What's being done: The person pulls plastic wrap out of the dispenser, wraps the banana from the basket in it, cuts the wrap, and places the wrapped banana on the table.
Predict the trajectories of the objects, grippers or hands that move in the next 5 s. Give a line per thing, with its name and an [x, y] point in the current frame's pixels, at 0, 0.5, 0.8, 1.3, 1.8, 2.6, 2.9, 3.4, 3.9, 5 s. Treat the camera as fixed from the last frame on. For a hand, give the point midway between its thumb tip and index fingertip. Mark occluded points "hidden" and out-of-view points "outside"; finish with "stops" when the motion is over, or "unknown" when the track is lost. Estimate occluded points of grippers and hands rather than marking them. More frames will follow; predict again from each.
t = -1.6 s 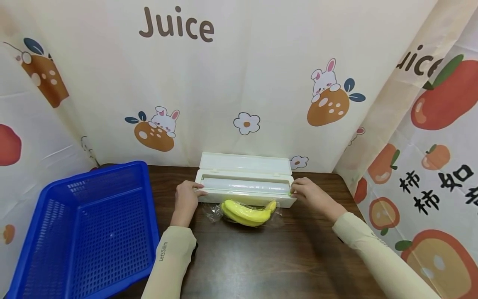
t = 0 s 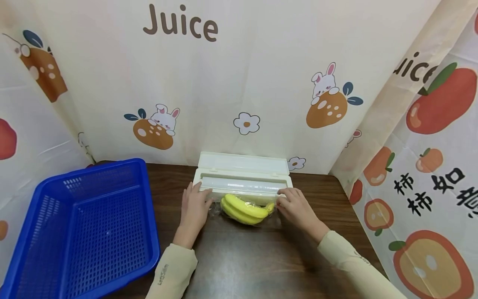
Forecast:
yellow banana bunch in clear plastic wrap: [246, 211] [246, 214] [246, 216] [246, 220] [245, 224] [242, 230] [241, 231] [242, 234] [241, 235] [239, 238]
left hand: [212, 196] [225, 208] [227, 208] [231, 207] [237, 210] [233, 220] [233, 226] [235, 231] [234, 235] [231, 252]
right hand: [278, 207] [272, 211] [270, 215] [269, 221] [268, 223] [267, 238] [263, 236] [259, 246] [255, 237] [249, 250]

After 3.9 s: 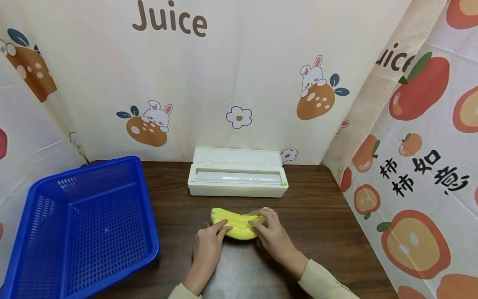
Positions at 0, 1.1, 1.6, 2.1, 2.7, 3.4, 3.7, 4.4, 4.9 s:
left hand: [230, 226] [228, 242] [231, 240] [235, 244] [237, 246] [236, 248] stops
right hand: [251, 226] [246, 239] [244, 239] [243, 244] [243, 243] [243, 250] [243, 246] [248, 250] [243, 249]

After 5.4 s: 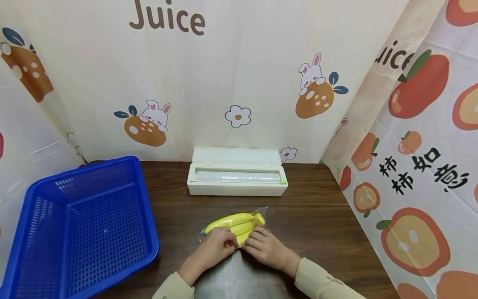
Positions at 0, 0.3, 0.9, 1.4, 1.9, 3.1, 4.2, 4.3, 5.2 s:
left hand: [235, 250] [238, 251] [237, 234] [237, 235] [237, 234] [237, 234] [238, 235] [238, 235] [236, 244]
right hand: [243, 249] [244, 248] [245, 250] [263, 213] [261, 211] [260, 227] [260, 232] [261, 230] [263, 229]

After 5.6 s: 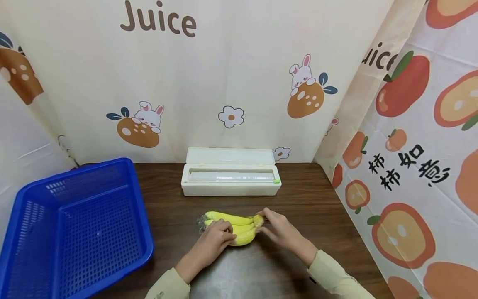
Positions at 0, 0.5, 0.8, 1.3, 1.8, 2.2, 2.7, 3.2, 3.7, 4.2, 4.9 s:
left hand: [236, 243] [236, 230] [237, 231] [241, 239] [232, 227] [215, 209] [217, 211] [216, 219] [213, 210] [220, 218] [224, 218]
right hand: [257, 226] [258, 223] [257, 225] [258, 227] [261, 228] [261, 229] [259, 229] [256, 241] [249, 254] [236, 265] [227, 262]

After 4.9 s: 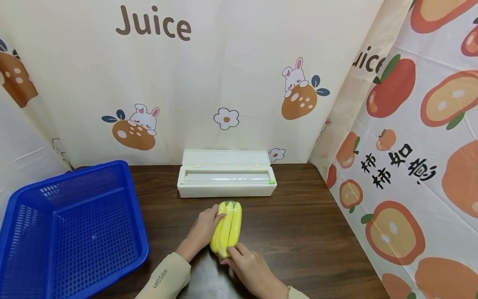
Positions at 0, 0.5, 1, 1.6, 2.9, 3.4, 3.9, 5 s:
left hand: [221, 218] [215, 216] [214, 215] [214, 222] [215, 217] [215, 237] [213, 240] [212, 241]
right hand: [223, 262] [220, 261] [220, 261] [222, 262] [233, 259] [231, 259] [227, 262] [230, 257]

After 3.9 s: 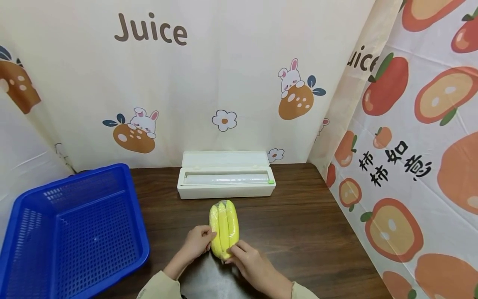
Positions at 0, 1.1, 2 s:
yellow banana bunch in clear plastic wrap: [224, 229] [225, 228] [231, 223]
left hand: [213, 240] [212, 242] [224, 232]
right hand: [226, 262] [229, 256] [241, 229]

